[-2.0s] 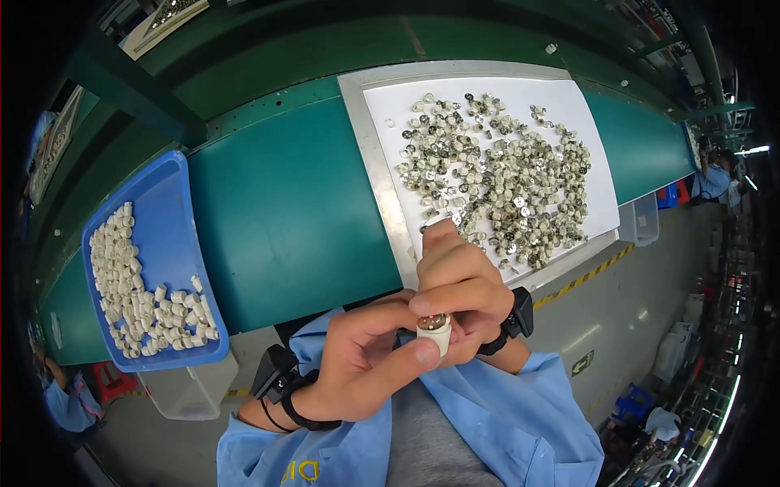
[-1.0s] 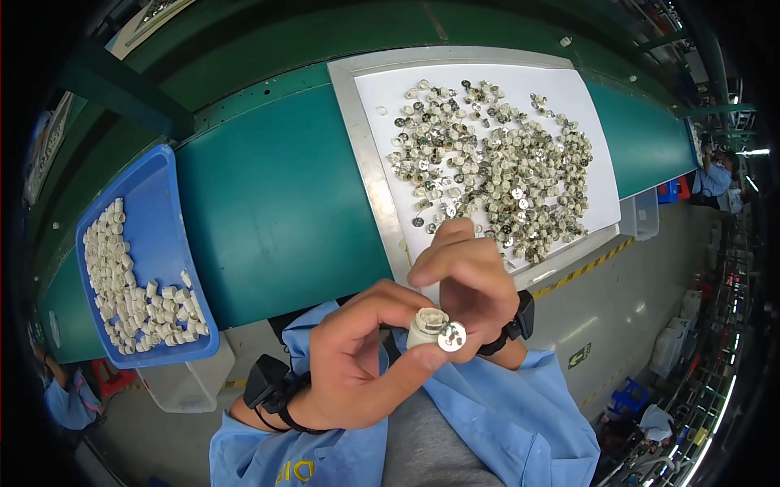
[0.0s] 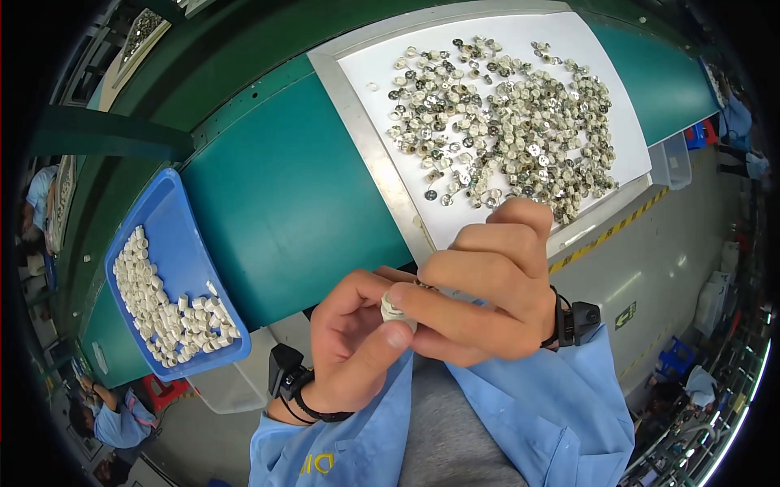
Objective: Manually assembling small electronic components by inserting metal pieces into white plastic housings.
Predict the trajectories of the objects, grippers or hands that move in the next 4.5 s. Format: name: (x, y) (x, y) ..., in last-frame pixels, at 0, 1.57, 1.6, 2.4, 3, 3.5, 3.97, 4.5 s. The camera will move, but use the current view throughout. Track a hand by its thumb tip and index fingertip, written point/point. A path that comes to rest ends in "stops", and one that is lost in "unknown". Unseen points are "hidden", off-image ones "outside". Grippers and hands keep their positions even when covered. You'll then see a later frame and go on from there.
white plastic housing: (396, 312) (393, 303) (393, 298) outside stops
wired insert with metal disc: (395, 301) (401, 294) (400, 291) outside stops
white plastic housing: hidden hidden hidden hidden (157, 355) (162, 329) (274, 258) (291, 247)
wired insert with metal disc: hidden hidden hidden hidden hidden hidden (364, 221) (335, 297)
left hand: (399, 333)/(407, 301) (360, 326)/(425, 292) (354, 316)/(418, 279) (235, 273)/(263, 265) (158, 359)/(153, 352) (162, 341)/(154, 332) (265, 270)/(254, 257) (335, 312)/(309, 287)
right hand: (406, 318)/(403, 292) (396, 317)/(358, 285) (392, 309)/(356, 279) outside (438, 123)/(433, 106) (386, 226)/(373, 194) (360, 236)/(343, 225) (334, 289)/(328, 279)

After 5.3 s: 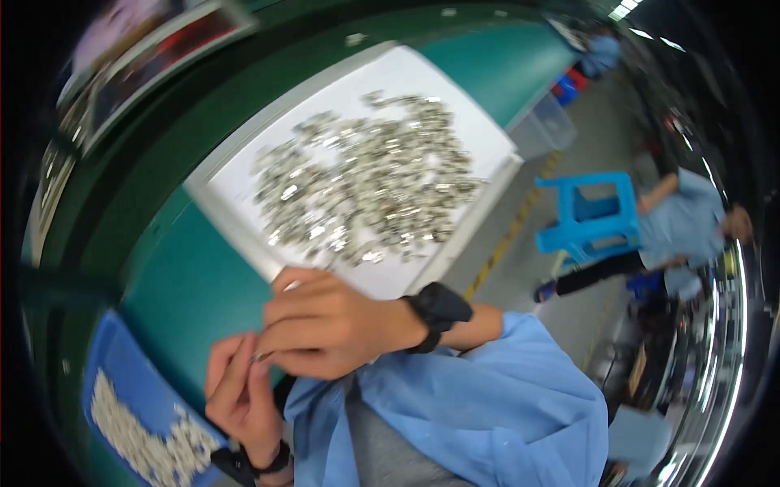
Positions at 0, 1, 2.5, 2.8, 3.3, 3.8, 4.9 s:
white plastic housing: (223, 361) (223, 361) (267, 406) (273, 406) (274, 393) (270, 376) (277, 372)
wired insert with metal disc: (261, 357) (271, 355) (242, 417) (252, 417) (247, 402) (235, 384) (247, 375)
left hand: (262, 358)/(253, 331) (269, 362)/(248, 348) (246, 431)/(232, 408) (254, 431)/(236, 408) (255, 417)/(233, 395) (244, 401)/(228, 375) (255, 391)/(269, 375)
right hand: (274, 349)/(265, 347) (282, 363)/(259, 344) (256, 420)/(235, 412) (266, 420)/(244, 412) (264, 405)/(242, 399) (250, 393)/(227, 377) (268, 386)/(250, 378)

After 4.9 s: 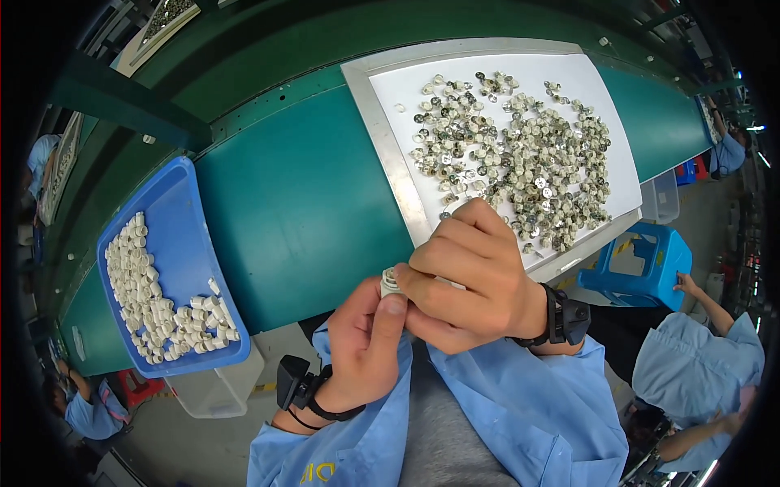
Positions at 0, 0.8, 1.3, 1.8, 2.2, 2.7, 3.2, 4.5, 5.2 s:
white plastic housing: (390, 285) (360, 305) (376, 309) (369, 303) (383, 309) (510, 265) hidden (539, 18) (539, 18)
wired insert with metal disc: (391, 275) (384, 300) (385, 300) (381, 289) (389, 286) (438, 244) hidden hidden hidden
wired insert with metal disc: hidden hidden hidden hidden hidden hidden hidden (483, 172) (487, 128)
left hand: (389, 298)/(411, 285) (379, 315)/(392, 298) (389, 322)/(396, 305) (382, 320)/(396, 295) (377, 317)/(405, 298) (421, 269)/(456, 268) (463, 169)/(458, 148) (130, 311)/(123, 315) (160, 279)/(150, 264)
right hand: (413, 298)/(412, 280) (398, 309)/(384, 279) (402, 294)/(406, 293) (406, 297)/(411, 276) (394, 304)/(395, 284) (460, 286)/(464, 256) (496, 77)/(488, 58) (464, 176)/(460, 163) (496, 136)/(485, 119)

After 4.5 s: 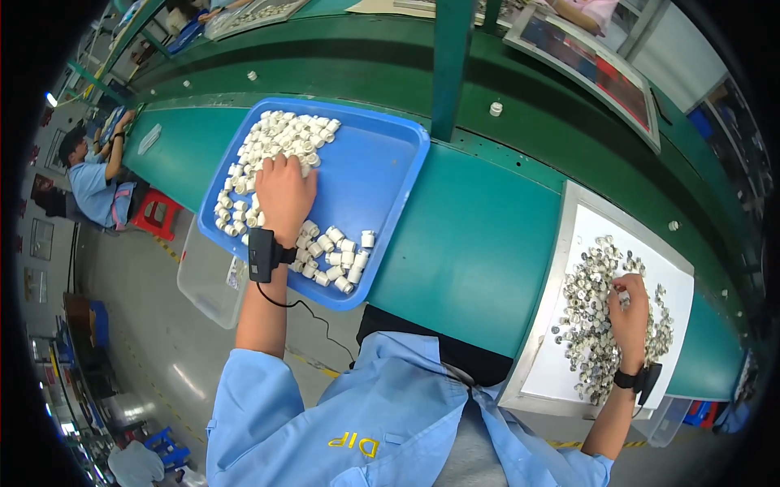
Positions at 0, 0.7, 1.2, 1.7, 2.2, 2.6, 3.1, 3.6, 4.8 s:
white plastic housing: hidden (403, 176) (574, 286) (564, 295) (562, 305) (563, 314) (558, 310) (554, 313) (574, 311)
wired insert with metal disc: (623, 296) (644, 275) (603, 301) (585, 302) (581, 317) (581, 321) (574, 330) (578, 325) (598, 319)
left hand: (305, 173)/(294, 168) (402, 187)/(401, 170) (578, 303)/(591, 292) (577, 308)/(588, 296) (574, 326)/(577, 311) (575, 332)/(582, 318) (568, 337)/(572, 326) (566, 332)/(576, 317) (567, 325)/(586, 295)
right hand: (613, 291)/(616, 284) (645, 282)/(646, 270) (610, 306)/(613, 300) (599, 319)/(596, 302) (588, 321)/(599, 314) (585, 325)/(593, 314) (575, 344)/(579, 323) (579, 335)/(585, 315) (598, 324)/(606, 311)

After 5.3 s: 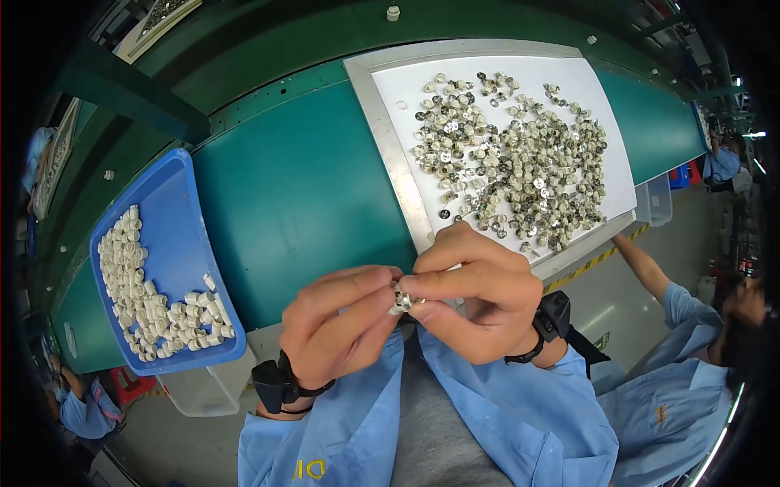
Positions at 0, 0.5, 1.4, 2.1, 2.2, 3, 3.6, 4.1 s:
white plastic housing: (394, 301) (400, 309) (399, 313) (424, 344) (423, 344) (423, 347) (422, 350) (425, 359)
wired insert with metal disc: (405, 300) (412, 308) (422, 317) (436, 350) (435, 349) (429, 374) (441, 363) (441, 365)
left hand: (396, 298)/(385, 289) (408, 310)/(392, 313) (406, 320)/(405, 318) (406, 326)/(419, 325) (406, 327)/(418, 325) (417, 349)/(424, 334) (433, 346)/(434, 311) (440, 365)/(435, 329)
right hand: (415, 300)/(410, 282) (421, 312)/(420, 302) (430, 330)/(400, 286) (442, 367)/(410, 330) (441, 367)/(410, 332) (438, 378)/(403, 342) (447, 336)/(442, 335) (452, 345)/(449, 336)

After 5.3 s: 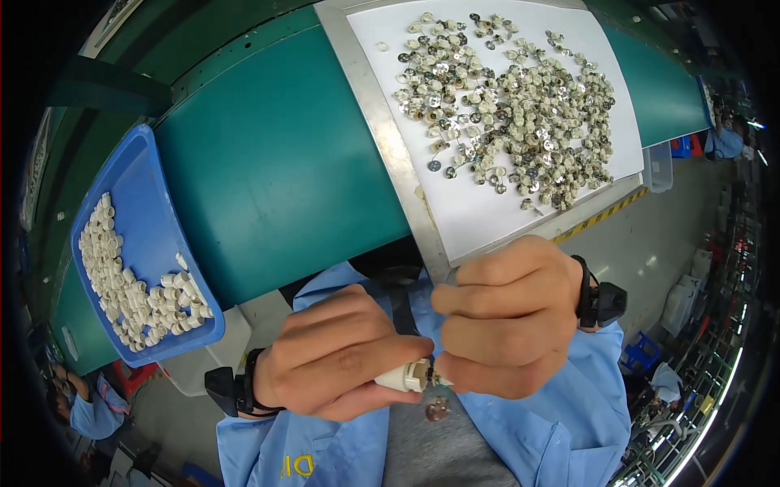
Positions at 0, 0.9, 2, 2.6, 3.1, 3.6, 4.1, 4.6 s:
white plastic housing: (397, 377) (409, 375) (433, 361) (429, 345) (426, 370) (429, 370) (429, 353) (463, 336)
wired insert with metal disc: (431, 381) (432, 389) (446, 359) (446, 344) (439, 373) (437, 372) (439, 351) (469, 331)
left hand: (426, 398)/(411, 345) (436, 400)/(419, 347) (420, 334)/(447, 328) (442, 344)/(435, 298) (441, 376)/(402, 341) (436, 367)/(393, 349) (446, 351)/(401, 329) (490, 333)/(444, 303)
right hand: (445, 352)/(448, 357) (438, 349)/(440, 363) (463, 375)/(384, 340) (458, 345)/(388, 330) (440, 370)/(396, 356) (447, 378)/(404, 365) (452, 353)/(394, 344) (483, 332)/(415, 329)

